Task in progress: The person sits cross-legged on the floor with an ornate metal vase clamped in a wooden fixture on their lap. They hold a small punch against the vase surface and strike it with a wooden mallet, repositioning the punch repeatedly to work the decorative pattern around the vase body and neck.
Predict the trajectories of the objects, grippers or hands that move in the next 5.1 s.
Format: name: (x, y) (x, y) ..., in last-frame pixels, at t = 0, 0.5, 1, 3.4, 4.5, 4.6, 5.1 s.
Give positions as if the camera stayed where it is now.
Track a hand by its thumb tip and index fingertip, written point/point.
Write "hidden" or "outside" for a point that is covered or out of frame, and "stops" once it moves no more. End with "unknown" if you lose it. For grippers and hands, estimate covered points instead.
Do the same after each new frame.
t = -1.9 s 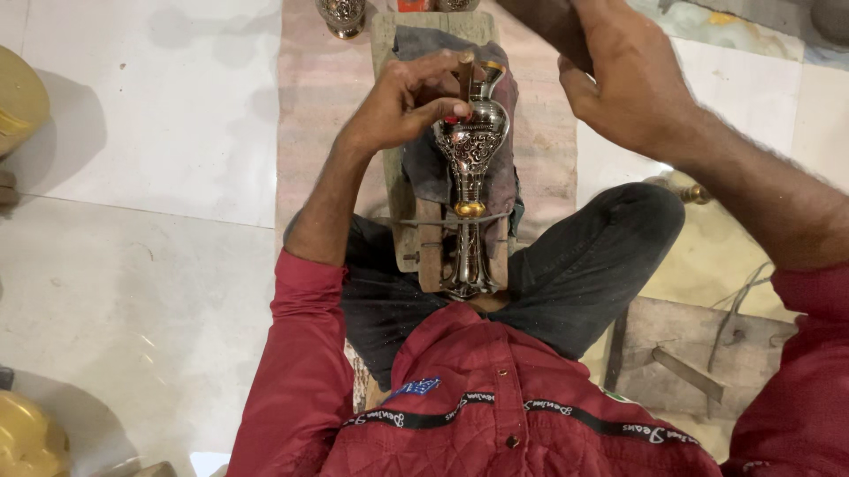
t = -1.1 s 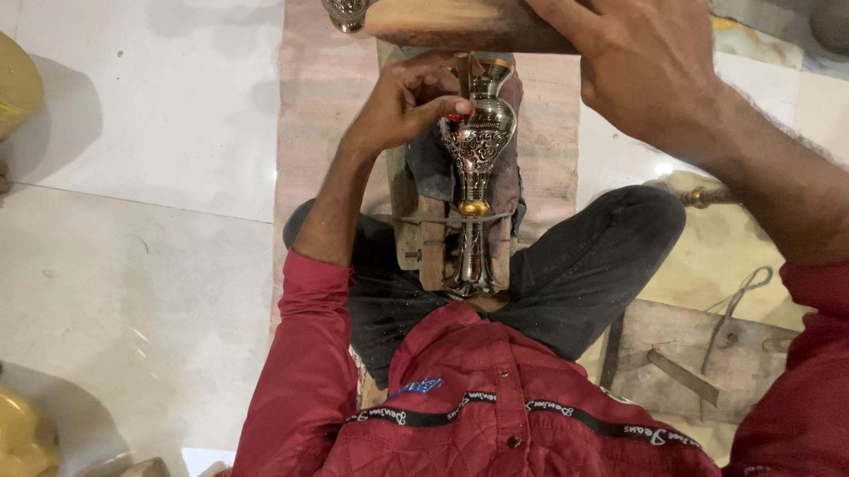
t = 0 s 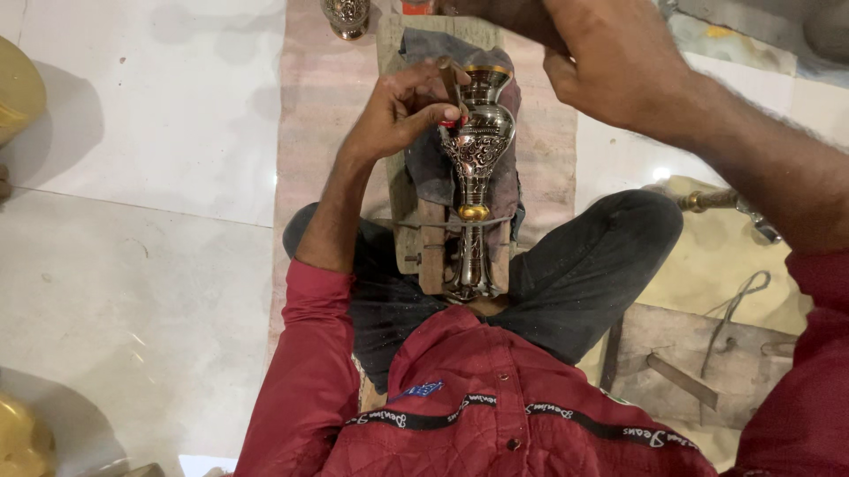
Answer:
small metal punch: (452, 90) (450, 90) (444, 89) (402, 78) (505, 103) (504, 107) (504, 111)
flat wooden mallet stick: (511, 13) (451, 10) (443, 26) hidden (509, 177) (499, 184) (584, 143)
left hand: (453, 113)/(460, 85) (449, 112)/(455, 86) (452, 112)/(452, 86) (423, 88)/(413, 61) (483, 121)/(511, 101) (480, 125)/(509, 108) (482, 127)/(507, 113)
right hand: (563, 42)/(527, 10) (546, 35)/(498, 0) (542, 35)/outside unknown

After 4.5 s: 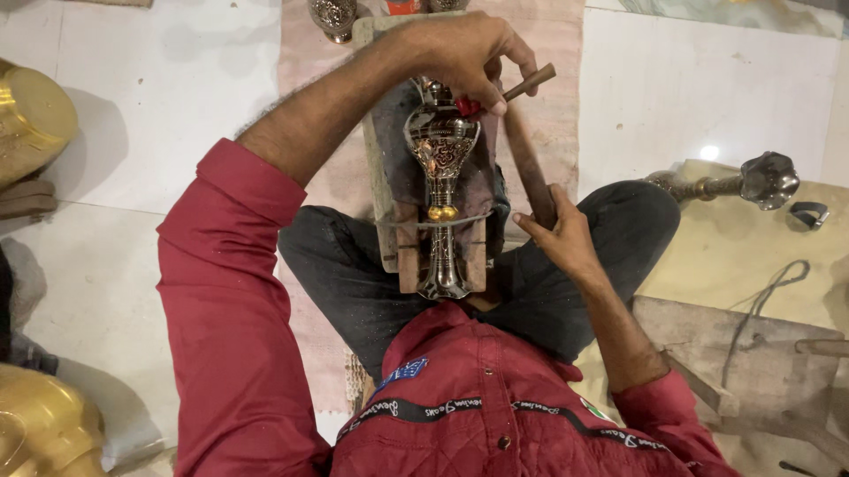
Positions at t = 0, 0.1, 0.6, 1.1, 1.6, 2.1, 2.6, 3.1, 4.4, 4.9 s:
small metal punch: (517, 90) (516, 94) (516, 98) (517, 90) (515, 85) (521, 81) (517, 75) (523, 76) (515, 71) (504, 65)
flat wooden mallet stick: (528, 166) (518, 173) (606, 126) (606, 107) (545, 158) (651, 79) (591, 108) (609, 72) (650, 64) (618, 72)
left hand: (494, 110)/(524, 87) (491, 115)/(521, 95) (493, 116)/(520, 100) (493, 111)/(514, 88) (492, 109)/(522, 84) (499, 111)/(530, 80) (494, 105)/(525, 74) (503, 107)/(534, 77) (500, 103)/(531, 58) (493, 102)/(520, 59)
right hand: (514, 217)/(537, 190) (517, 217)/(539, 191) (550, 185)/(566, 170) (571, 165)/(590, 151) (560, 190)/(577, 173) (589, 145)/(607, 148) (588, 166)/(604, 153) (615, 124)/(636, 118) (644, 116)/(665, 46) (647, 140)/(654, 70)

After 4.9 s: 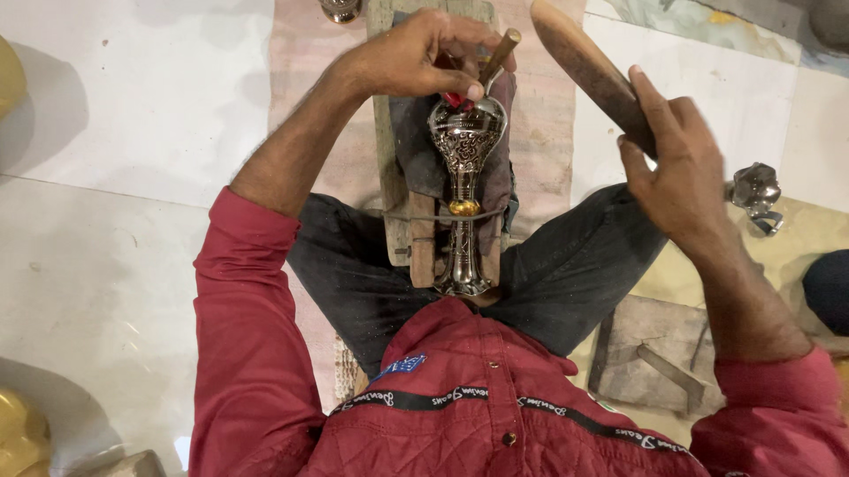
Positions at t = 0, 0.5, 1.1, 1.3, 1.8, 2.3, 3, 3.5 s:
small metal punch: (494, 64) (493, 62) (480, 62) (453, 34) (485, 57) (481, 54) (487, 55) (491, 56)
flat wooden mallet stick: (600, 80) (653, 57) (586, 55) (597, 80) (552, 129) (654, 51) (634, 39) (616, 40)
left hand: (481, 99)/(509, 59) (481, 97)/(512, 58) (472, 88)/(494, 30) (465, 66)/(476, 14) (479, 87)/(484, 20) (479, 84)/(485, 24) (482, 89)/(491, 30) (480, 89)/(492, 26)
right hand: (623, 147)/(634, 81) (636, 118)/(653, 43) (642, 103)/(653, 35) (625, 139)/(628, 81) (589, 170)/(585, 116) (639, 86)/(652, 23) (633, 79)/(642, 13) (640, 78)/(647, 20)

